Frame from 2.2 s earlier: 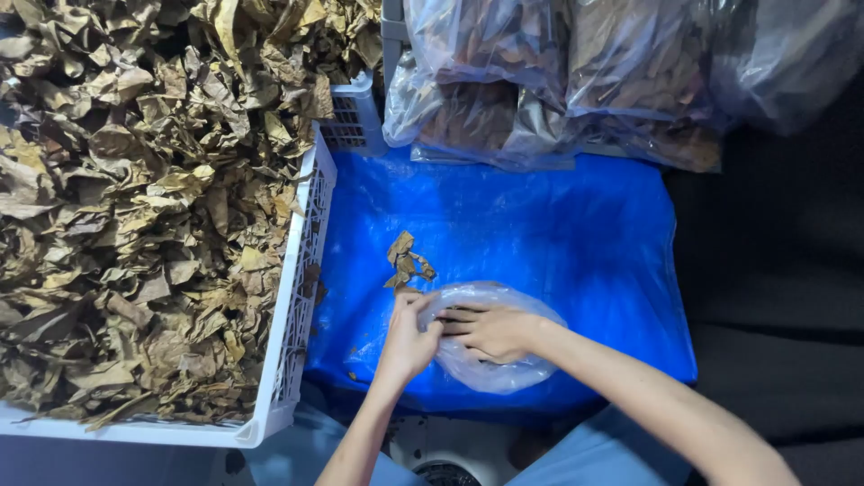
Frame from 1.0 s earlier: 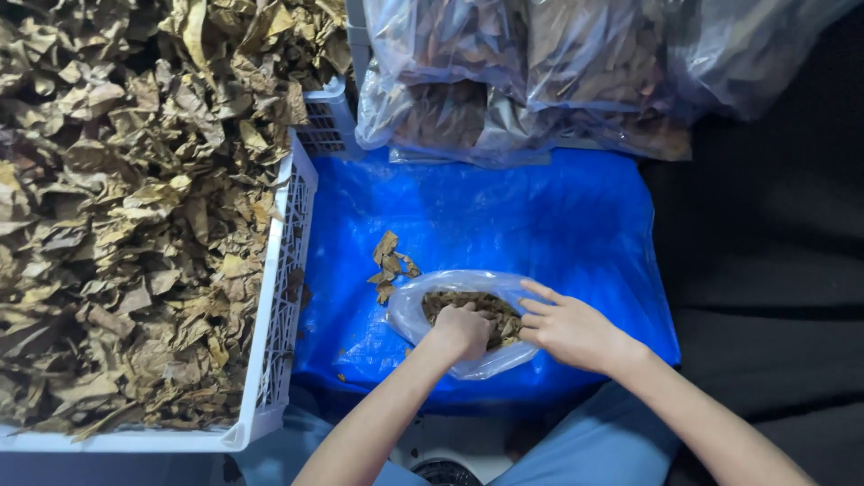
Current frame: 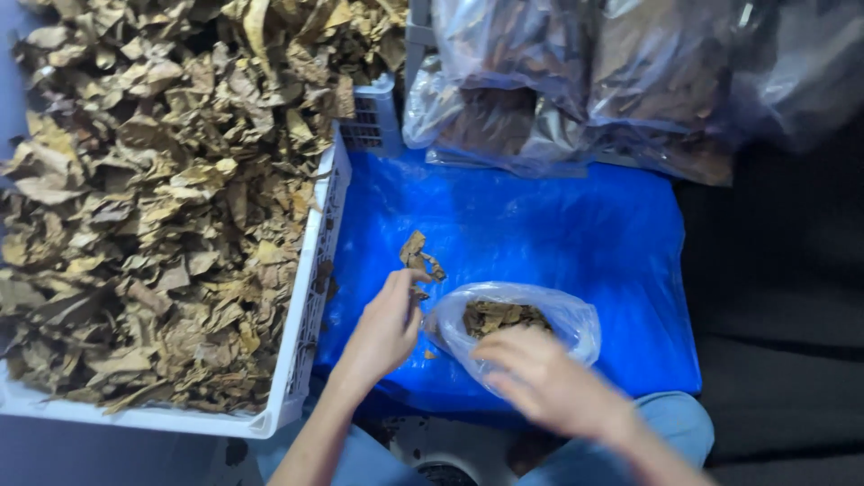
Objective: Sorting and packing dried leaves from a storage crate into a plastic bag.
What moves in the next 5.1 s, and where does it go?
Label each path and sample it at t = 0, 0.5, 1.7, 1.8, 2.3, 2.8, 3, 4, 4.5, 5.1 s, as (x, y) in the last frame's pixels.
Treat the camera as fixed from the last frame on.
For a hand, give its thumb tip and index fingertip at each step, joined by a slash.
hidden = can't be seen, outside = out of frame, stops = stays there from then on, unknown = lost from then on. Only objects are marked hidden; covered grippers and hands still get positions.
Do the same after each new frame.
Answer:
left hand: (412, 311)/(424, 279) (322, 339)/(325, 304) (420, 307)/(456, 291) (427, 315)/(465, 291) (467, 339)/(473, 324) (460, 343)/(464, 307) (461, 343)/(464, 308) (460, 331)/(464, 307) (454, 325)/(454, 300) (380, 327)/(379, 302)
right hand: (494, 381)/(477, 360) (409, 296)/(408, 234) (433, 317)/(428, 307) (452, 316)/(445, 305) (482, 329)/(485, 329) (485, 335)/(466, 320) (491, 357)/(462, 344) (491, 369)/(478, 347) (485, 352)/(480, 342) (471, 329)/(462, 326)

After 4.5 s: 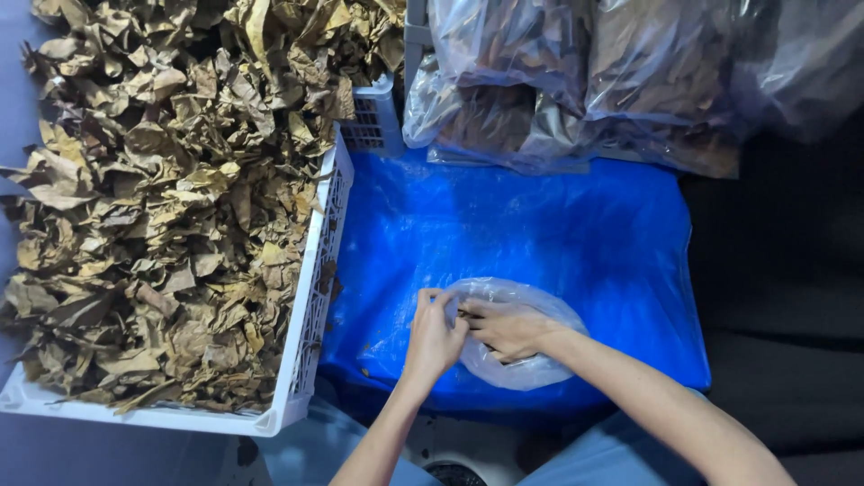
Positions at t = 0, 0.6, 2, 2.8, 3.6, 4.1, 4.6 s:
handful of dried leaves: hidden hidden (278, 241) (307, 223) (450, 302) (489, 317) (510, 330)
left hand: (456, 321)/(455, 297) (382, 324)/(380, 300) (293, 312)/(263, 278) (263, 304)/(259, 292) (432, 276)/(464, 273) (483, 294)/(498, 291) (516, 305)/(537, 301)
right hand: (488, 348)/(483, 338) (471, 324)/(462, 321) (297, 245)/(273, 238) (316, 211)/(299, 221) (440, 318)/(433, 292) (496, 322)/(478, 284) (518, 327)/(512, 280)

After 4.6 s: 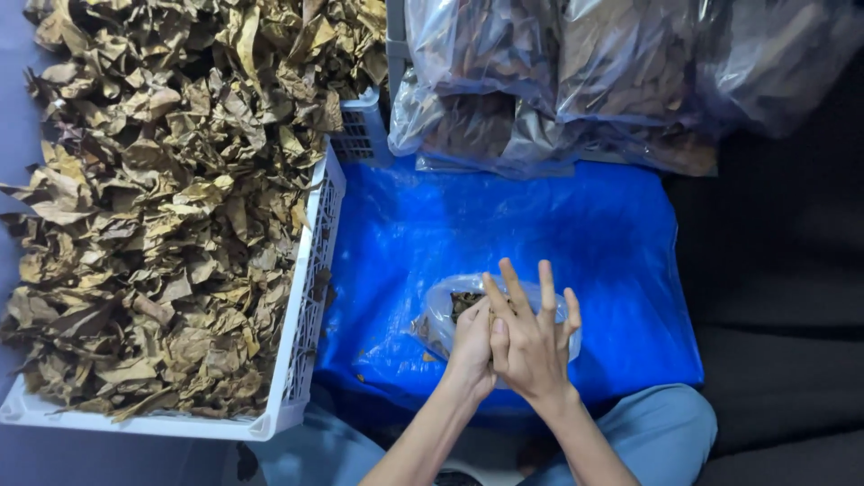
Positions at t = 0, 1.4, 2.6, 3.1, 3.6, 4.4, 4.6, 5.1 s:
open clear plastic bag: (493, 319) (493, 319) (503, 316) (505, 316) (515, 318) (509, 329) stops
handful of dried leaves: (489, 324) (506, 306) hidden hidden hidden hidden hidden hidden
left hand: (495, 300)/(514, 295) (524, 295)/(539, 297) (542, 325)/(541, 324) (528, 322)/(530, 330) (474, 284)/(482, 260) (450, 320)/(453, 283) (443, 315)/(444, 283) (456, 315)/(456, 308)
right hand: (495, 320)/(488, 276) (563, 324)/(559, 279) (572, 312)/(563, 291) (573, 312)/(560, 287) (565, 311)/(583, 269) (484, 341)/(481, 328) (483, 351)/(453, 324) (540, 316)/(543, 311)

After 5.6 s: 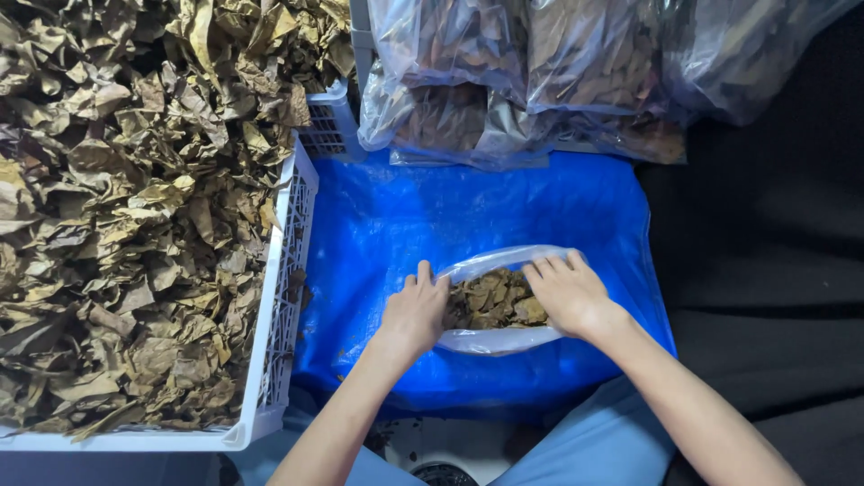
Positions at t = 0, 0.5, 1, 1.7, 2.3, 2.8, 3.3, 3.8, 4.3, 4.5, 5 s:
open clear plastic bag: (499, 301) (483, 309) stops
handful of dried leaves: hidden hidden hidden (163, 250) (216, 255) (232, 246) (270, 249) (359, 300) (356, 317) (358, 314) hidden
left hand: (436, 319)/(436, 288) (426, 316)/(426, 297) (186, 321)/(176, 310) (197, 318)/(175, 295) (192, 313)/(165, 285) (175, 319)/(160, 302) (206, 331)/(213, 316) (337, 279)/(366, 277) (341, 281)/(362, 279) (338, 274)/(357, 278) (358, 274)/(376, 274)
right hand: (554, 323)/(529, 265) (489, 310)/(490, 303) (314, 284)/(299, 268) (178, 270)/(141, 241) (208, 271)/(194, 244) (240, 244)/(199, 233) (283, 239)/(242, 233) (379, 292)/(338, 275) (376, 317)/(327, 279) (366, 338)/(328, 292) (344, 306)/(334, 277)

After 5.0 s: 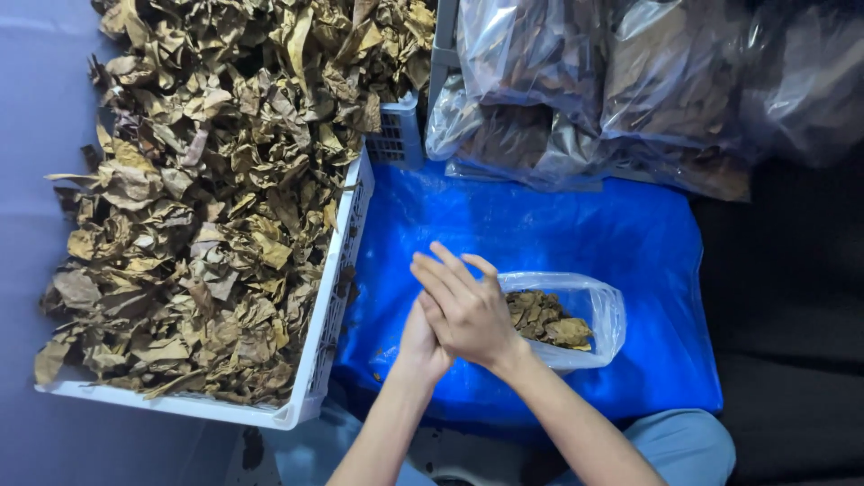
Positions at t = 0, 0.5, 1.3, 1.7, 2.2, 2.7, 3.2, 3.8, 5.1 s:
left hand: (423, 268)/(441, 270) (451, 278)/(466, 276) (505, 287)/(520, 295) (547, 290)/(588, 283) (561, 278)/(569, 301) (576, 311)/(561, 326) (590, 341)/(590, 326) (590, 344)/(594, 324) (489, 310)/(496, 286)
right hand: (419, 295)/(410, 267) (446, 300)/(442, 281) (522, 374)/(488, 316) (533, 315)/(513, 281) (569, 290)/(558, 263) (612, 327)/(626, 292) (625, 314)/(608, 290) (646, 326)/(631, 310) (539, 334)/(528, 317)

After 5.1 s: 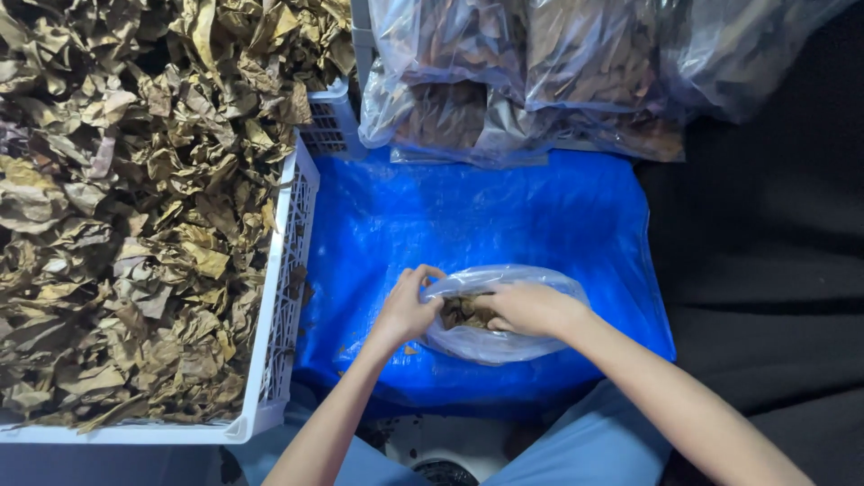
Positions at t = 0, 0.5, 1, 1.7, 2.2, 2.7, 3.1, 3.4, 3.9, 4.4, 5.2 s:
open clear plastic bag: (498, 315) (486, 320) (489, 314) (498, 311) (483, 312) (468, 310) stops
handful of dried leaves: hidden hidden hidden hidden hidden hidden hidden (205, 263) (238, 240) (310, 279) hidden
left hand: (437, 305)/(442, 280) (427, 300)/(440, 286) (438, 300)/(419, 264) (428, 318)/(439, 277) (431, 316)/(428, 283) (201, 317)/(171, 304) (219, 308)/(148, 267) (217, 308)/(142, 262) (213, 310)/(155, 267) (276, 281)/(290, 248) (358, 312)/(379, 299)
right hand: (489, 323)/(479, 308) (471, 329)/(464, 325) (467, 330)/(440, 309) (539, 339)/(526, 279) (513, 318)/(508, 293) (313, 297)/(294, 269) (210, 287)/(146, 235) (211, 277)/(184, 257) (238, 237)/(210, 227) (316, 273)/(308, 280) (336, 334)/(339, 307)

